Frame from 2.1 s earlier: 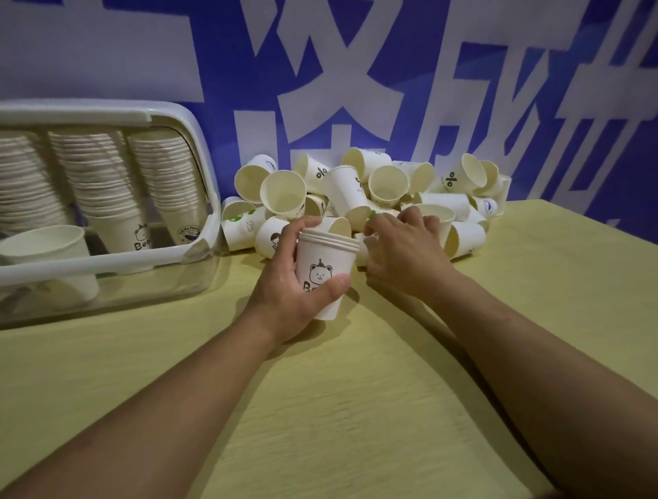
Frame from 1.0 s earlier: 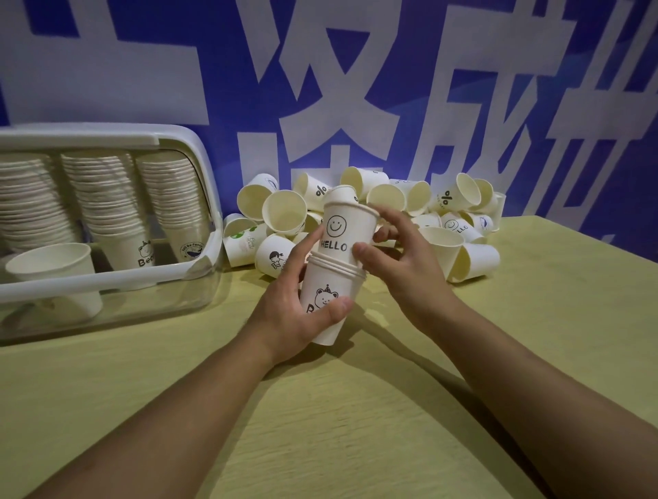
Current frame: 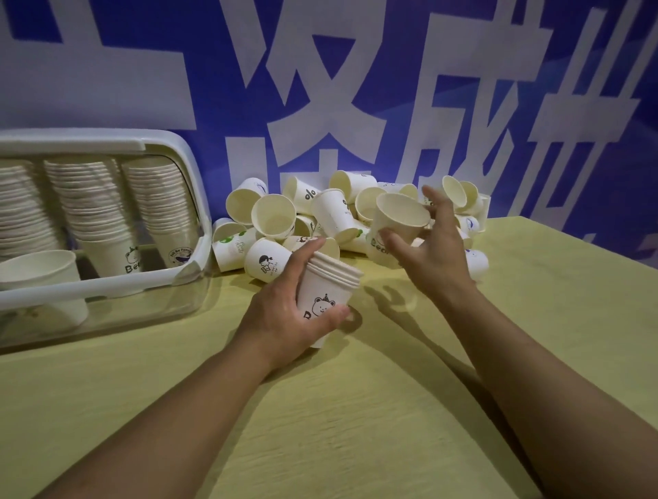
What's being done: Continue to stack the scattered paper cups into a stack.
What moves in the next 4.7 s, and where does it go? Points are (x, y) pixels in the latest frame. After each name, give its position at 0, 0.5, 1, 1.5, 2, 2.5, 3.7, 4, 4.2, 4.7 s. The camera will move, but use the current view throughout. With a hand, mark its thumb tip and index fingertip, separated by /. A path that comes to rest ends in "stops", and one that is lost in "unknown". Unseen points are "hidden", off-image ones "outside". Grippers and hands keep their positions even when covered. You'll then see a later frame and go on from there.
stack of paper cups with bear print: (325, 296) (321, 298) (324, 291) (324, 291) (328, 293) (335, 299) (328, 291) (331, 293) (335, 293) (375, 283)
paper cup with bear print: (396, 228) (331, 252) hidden hidden hidden hidden hidden hidden hidden hidden
paper cup with round blue logo: (475, 264) (475, 264) (447, 263) (412, 273) (395, 282) (368, 218) hidden hidden hidden hidden
paper cup with round blue logo: hidden (417, 244) (417, 244) (417, 244) (417, 244) hidden (417, 256) (412, 260) (406, 244) (395, 212)
left hand: (348, 310)/(326, 238) (353, 307)/(308, 219) (349, 310)/(320, 236) (349, 311)/(320, 235) (349, 312)/(323, 235) (358, 321)/(334, 237) (356, 307)/(317, 228) (357, 313)/(321, 227) (361, 314)/(327, 230) (394, 300)/(362, 206)
right hand: (379, 232)/(420, 187) (338, 257)/(337, 225) (462, 253)/(448, 231) (407, 278)/(409, 252) (388, 291)/(384, 249) (357, 236)/(396, 169) (415, 269)/(405, 231) (406, 272)/(404, 239) (399, 255)/(406, 206) (393, 223)/(409, 178)

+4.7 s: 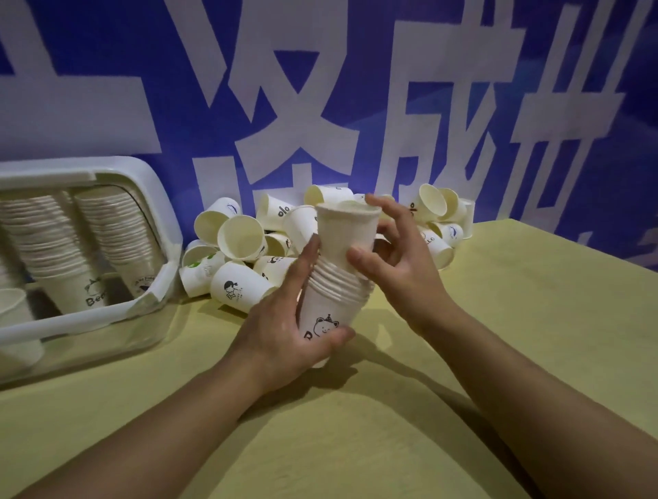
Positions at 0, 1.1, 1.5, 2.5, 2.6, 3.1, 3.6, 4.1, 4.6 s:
stack of paper cups with bear print: (330, 312) (389, 257) (395, 256) (419, 273) (418, 274) (427, 279) (409, 267) (379, 250) (389, 251)
paper cup with percent sign: (449, 204) (449, 204) (450, 205) (512, 287) (519, 292) (493, 199) (413, 225) hidden hidden
left hand: (354, 328)/(311, 230) (422, 264)/(372, 214) (427, 267)/(377, 211) (443, 286)/(406, 217) (445, 286)/(405, 217) (447, 294)/(421, 221) (436, 267)/(387, 211) (397, 248)/(349, 211) (409, 253)/(363, 209)
right hand: (344, 247)/(364, 197) (486, 214)/(494, 200) (463, 214)/(465, 200) (527, 288)/(551, 255) (517, 291)/(528, 255) (486, 199)/(519, 162) (438, 231)/(440, 211) (413, 207)/(439, 182) (419, 185)/(432, 170)

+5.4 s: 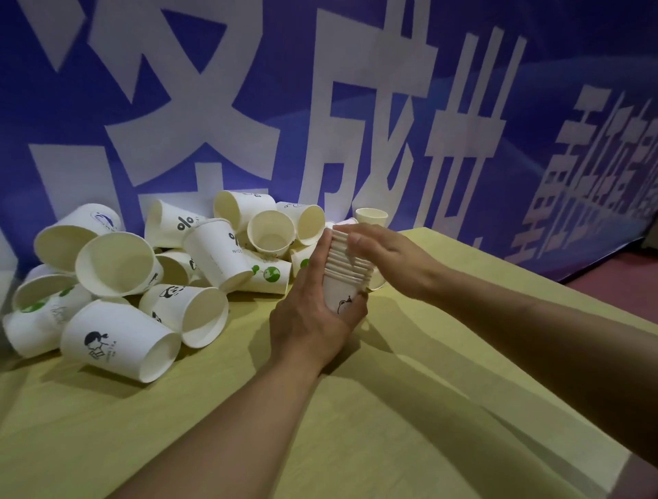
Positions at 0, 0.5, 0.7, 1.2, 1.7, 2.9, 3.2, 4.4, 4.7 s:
stack of paper cups with bear print: (344, 278) (313, 274) (314, 276) (321, 274) (340, 318) (344, 354) (349, 342) (263, 426) outside
HELLO smiley paper cup: (371, 219) (371, 221) (370, 220) (380, 200) (394, 228) hidden hidden hidden hidden
paper cup with round blue logo: (388, 248) (388, 248) (388, 248) (388, 248) (388, 248) (467, 274) (472, 270) (365, 342) (344, 267)
left hand: (365, 290)/(322, 227) (337, 268)/(281, 226) (336, 270)/(282, 226) (348, 272)/(292, 220) (388, 351)/(324, 257) (411, 391)/(341, 272) (420, 376)/(355, 261) outside/(247, 352) outside/(268, 429)
right hand: (349, 229)/(334, 226) (363, 217)/(380, 199) (355, 213)/(376, 197) (364, 195)/(387, 172) (396, 186)/(395, 173) (443, 291)/(451, 259) (455, 281)/(472, 257) (360, 376)/(358, 299) (335, 314)/(384, 214)

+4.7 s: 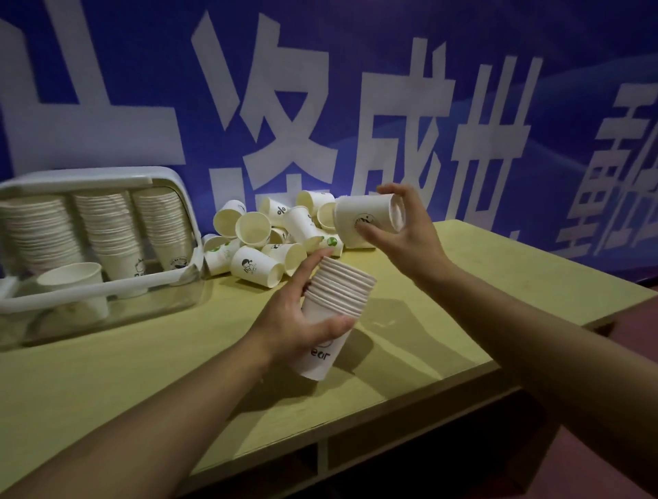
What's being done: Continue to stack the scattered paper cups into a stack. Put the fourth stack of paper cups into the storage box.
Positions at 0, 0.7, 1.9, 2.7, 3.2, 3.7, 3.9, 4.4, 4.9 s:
stack of paper cups with bear print: (330, 317) (262, 299) (77, 262) (65, 275) (60, 281) (60, 281) hidden hidden hidden
paper cup with round blue logo: (368, 219) (264, 244) hidden hidden hidden hidden hidden hidden hidden
HELLO smiley paper cup: (409, 236) (409, 236) (409, 236) (409, 236) (409, 236) (409, 236) (409, 236) (428, 235) (406, 222)
left hand: (352, 323)/(335, 243) (281, 295)/(221, 219) (77, 250)/(21, 212) (71, 268)/(13, 239) (118, 237)/(61, 219) (356, 281)/(359, 273) (364, 282)/(366, 277) stops
right hand: (358, 226)/(378, 187) (283, 245)/(278, 229) (159, 310)/(148, 304) (157, 311)/(145, 309) (186, 300)/(173, 297) (375, 275)/(364, 275) (404, 265)/(395, 266) (420, 230)/(433, 219) (402, 222)/(422, 211)

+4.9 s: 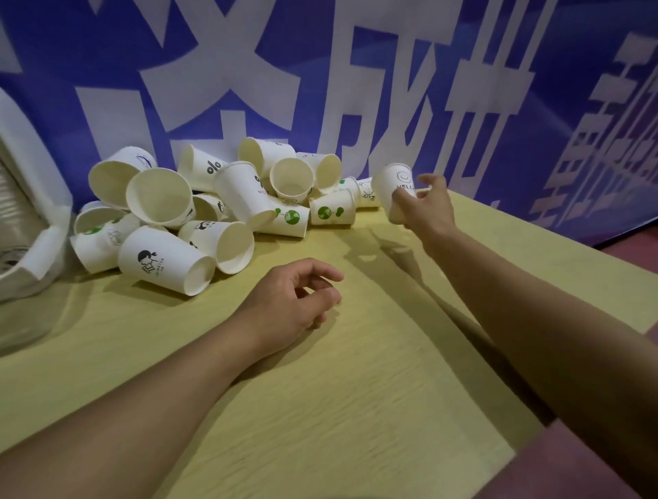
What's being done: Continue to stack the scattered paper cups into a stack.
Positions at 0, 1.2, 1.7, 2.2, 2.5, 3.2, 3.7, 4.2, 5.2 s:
HELLO smiley paper cup: (396, 191) (274, 263) (278, 257) (300, 279) (306, 278) (282, 265) (276, 249) (278, 249) (279, 269)
paper cup with green print: (332, 209) (328, 211) (339, 219) (364, 187) (327, 204) (290, 225) hidden hidden hidden
nested paper cups with green print: (359, 192) (359, 192) (359, 192) (359, 192) (359, 192) (359, 192) (346, 194) (366, 202) (353, 251)
left hand: (337, 290)/(343, 280) (310, 244)/(259, 206) (311, 246)/(272, 201) (329, 271)/(308, 216) (333, 271)/(301, 200) (302, 248)/(275, 209) (290, 232)/(260, 207) (287, 232)/(263, 206) (299, 247)/(273, 204)
right hand: (393, 192)/(419, 176) (328, 226)/(323, 207) (332, 244)/(328, 206) (361, 193)/(390, 161) (347, 198)/(355, 199) (329, 219)/(313, 226) (354, 208)/(350, 173) (363, 218)/(361, 189) (347, 245)/(345, 218)

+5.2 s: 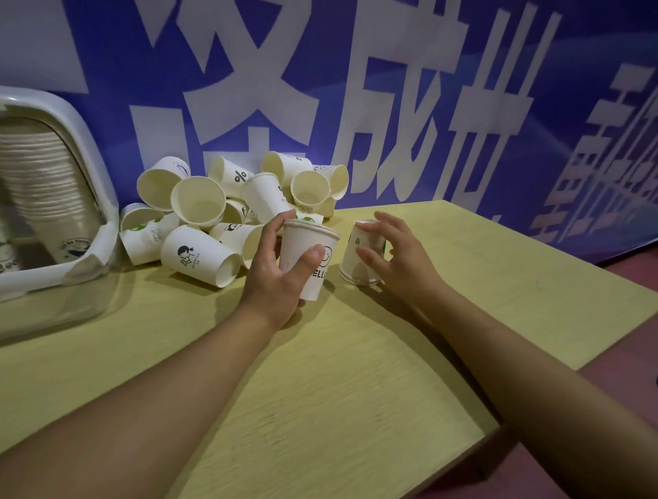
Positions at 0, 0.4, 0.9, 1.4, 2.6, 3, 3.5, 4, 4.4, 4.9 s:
HELLO smiley paper cup: (306, 260) (331, 278) (314, 264) (281, 247) (315, 263) (315, 262) (280, 244) (283, 241) (317, 255) (322, 257)
nested paper cups with green print: (363, 253) (374, 209) (322, 230) hidden hidden hidden hidden hidden hidden hidden
white printed paper cup: (332, 180) (332, 180) (332, 180) (332, 180) (348, 209) (325, 228) hidden hidden hidden hidden
HELLO smiley paper cup: (309, 189) (309, 189) (309, 189) (309, 189) (309, 189) (309, 189) (309, 189) (330, 180) (365, 189) (336, 220)
left hand: (320, 245)/(298, 208) (350, 274)/(338, 219) (335, 254)/(298, 198) (291, 229)/(258, 202) (337, 257)/(301, 201) (342, 260)/(307, 203) (292, 230)/(251, 198) (298, 226)/(256, 194) (341, 253)/(305, 195) (347, 269)/(312, 197)
right hand: (357, 247)/(356, 224) (379, 222)/(396, 197) (350, 238)/(334, 218) (338, 210)/(343, 165) (360, 191)/(346, 172) (322, 221)/(300, 212) (303, 213)/(329, 174) (313, 188)/(345, 158) (364, 186)/(388, 161) (341, 223)/(323, 207)

